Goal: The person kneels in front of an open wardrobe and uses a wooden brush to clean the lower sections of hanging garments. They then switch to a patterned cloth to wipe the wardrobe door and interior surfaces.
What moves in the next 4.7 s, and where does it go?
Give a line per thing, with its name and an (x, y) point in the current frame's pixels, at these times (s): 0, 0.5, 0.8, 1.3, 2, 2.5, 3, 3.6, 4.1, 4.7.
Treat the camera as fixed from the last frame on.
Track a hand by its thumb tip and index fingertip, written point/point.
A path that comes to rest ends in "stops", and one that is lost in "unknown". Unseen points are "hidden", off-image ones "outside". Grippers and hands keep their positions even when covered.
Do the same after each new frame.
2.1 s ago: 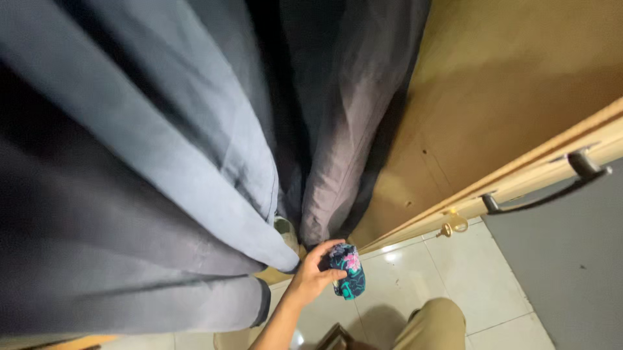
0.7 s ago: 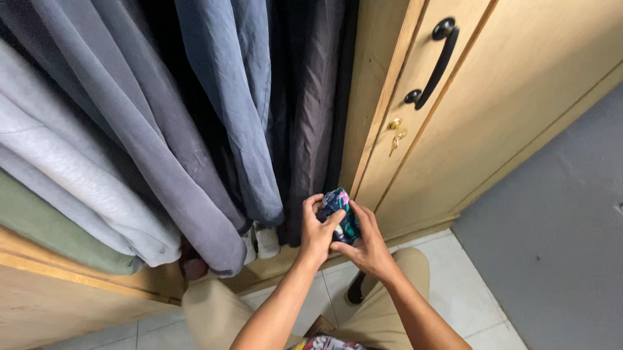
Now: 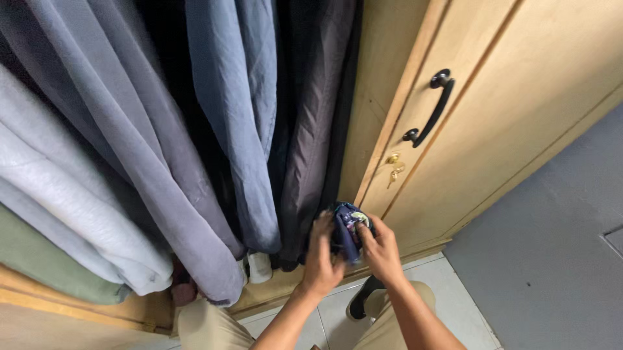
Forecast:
dark blue floral patterned cloth: (349, 228) (329, 181) (362, 155) (368, 152) (385, 133) (363, 178) (356, 217) (354, 210) (356, 188) (352, 187)
left hand: (346, 251)/(330, 219) (334, 197)/(331, 179) (368, 171)/(350, 143) (366, 166)/(354, 140) (391, 155)/(379, 127) (364, 184)/(358, 166) (356, 222)/(355, 201) (351, 211)/(358, 194) (353, 198)/(355, 177) (351, 199)/(343, 178)
right hand: (358, 224)/(354, 217) (381, 220)/(355, 216) (398, 203)/(378, 196) (398, 178)/(398, 170) (409, 170)/(416, 158) (403, 178)/(409, 166) (394, 199)/(399, 187) (389, 203)/(393, 193) (385, 210)/(388, 200) (374, 216)/(377, 206)

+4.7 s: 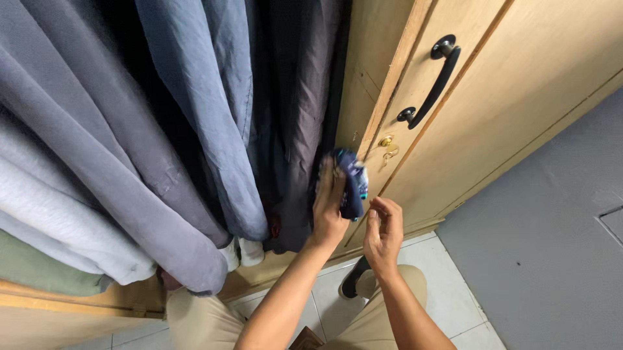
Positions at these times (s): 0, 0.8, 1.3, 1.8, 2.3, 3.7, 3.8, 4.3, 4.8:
dark blue floral patterned cloth: (349, 182) (352, 234) (374, 192) (413, 187) (360, 256) (363, 239) (376, 220) (348, 244) (381, 210)
left hand: (348, 194)/(339, 172) (338, 222)/(340, 214) (335, 209)/(334, 198) (342, 209)/(337, 192) (347, 211)/(339, 191) (345, 206)/(337, 185) stops
right hand: (372, 212)/(375, 202) (361, 234)/(355, 229) (364, 213)/(375, 191) (404, 212)/(424, 195) (362, 262)/(373, 246) (363, 243)/(369, 232) (371, 231)/(385, 219) (344, 255)/(352, 237) (372, 225)/(390, 207)

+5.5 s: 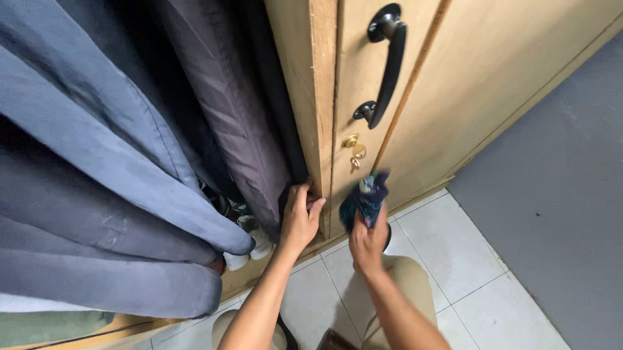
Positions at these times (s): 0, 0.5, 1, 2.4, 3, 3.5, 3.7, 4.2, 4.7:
dark blue floral patterned cloth: (365, 202) (330, 244) (327, 211) (320, 215) (324, 220) (323, 212) (322, 233) (323, 222) (323, 227)
left hand: (322, 199)/(311, 179) (316, 218)/(308, 195) (307, 266)/(298, 249) (326, 228)/(316, 217) (332, 235)/(324, 223) (332, 227)/(331, 228) (332, 249)/(323, 236) (331, 231)/(325, 228) (326, 230)/(322, 230)
right hand: (361, 212)/(368, 196) (339, 268)/(331, 242) (351, 238)/(330, 225) (372, 253)/(370, 246) (372, 246)/(368, 240) (370, 243)/(367, 237) (368, 243)/(366, 237) (368, 244)/(365, 237) (364, 245)/(361, 240)

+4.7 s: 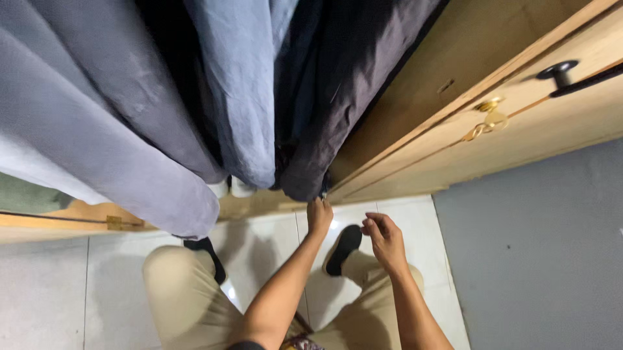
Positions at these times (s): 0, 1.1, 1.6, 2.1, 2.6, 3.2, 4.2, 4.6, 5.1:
dark blue floral patterned cloth: (324, 187) (333, 245) (407, 214) (340, 213) (364, 193) (333, 225) (347, 202) (346, 183) (334, 198)
left hand: (326, 191)/(321, 190) (325, 248)/(328, 238) (333, 258)/(335, 241) (301, 249)/(303, 235) (315, 242)/(312, 223) (329, 229)/(339, 226) (349, 209)/(347, 193) (346, 199)/(345, 171) (331, 210)/(330, 192)
right hand: (370, 220)/(367, 214) (336, 248)/(361, 235) (394, 228)/(409, 215) (341, 228)/(344, 204) (356, 216)/(362, 194) (334, 264)/(343, 234) (373, 238)/(372, 228) (372, 245)/(370, 236) (360, 248)/(359, 239)

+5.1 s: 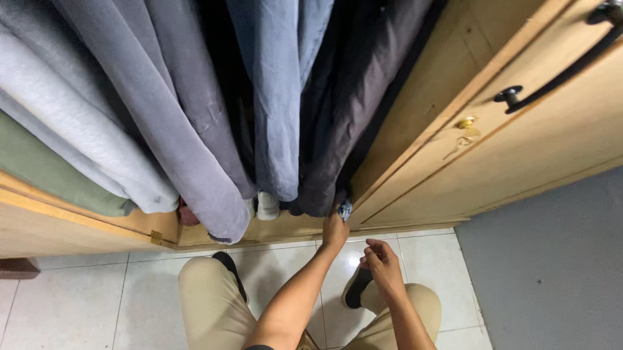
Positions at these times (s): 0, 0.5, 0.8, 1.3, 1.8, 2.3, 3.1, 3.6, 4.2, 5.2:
dark blue floral patterned cloth: (344, 207) (339, 226) (349, 222) (358, 233) (433, 221) (423, 203) (493, 208) (498, 151) outside hidden
left hand: (342, 218)/(341, 202) (342, 238)/(332, 215) (348, 232)/(347, 229) (353, 239)/(352, 233) (363, 224)/(362, 213) (359, 225)/(359, 214) (372, 220)/(372, 205) (430, 168)/(425, 122) (577, 14)/outside unknown
right hand: (368, 249)/(366, 241) (366, 254)/(364, 247) (368, 250)/(374, 240) (361, 249)/(367, 235) (439, 226)/(447, 211) (414, 225)/(418, 199) (485, 214)/(516, 200) (485, 177)/(499, 151) outside unknown

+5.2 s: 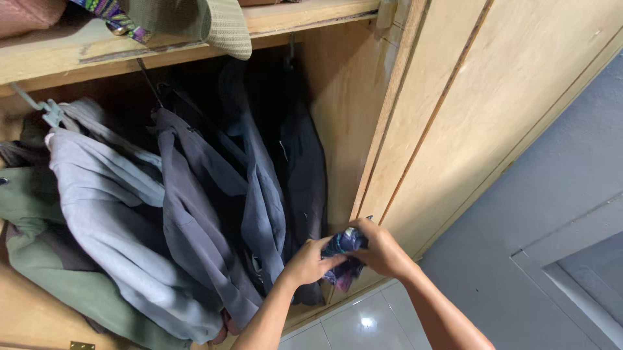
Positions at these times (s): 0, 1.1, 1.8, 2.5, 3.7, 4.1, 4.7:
dark blue floral patterned cloth: (345, 254) (352, 173) (392, 232) (384, 224) (379, 183) (389, 148) (372, 200)
left hand: (346, 260)/(347, 236) (350, 197)/(340, 174) (387, 231)/(383, 213) (352, 215)/(347, 200) (330, 206)/(322, 189) (327, 205)/(318, 187) (327, 221)/(318, 201)
right hand: (351, 253)/(349, 230) (401, 218)/(402, 205) (392, 230)/(390, 204) (386, 243)/(378, 224) (361, 217)/(350, 204) (371, 188)/(361, 172) (365, 228)/(353, 217)

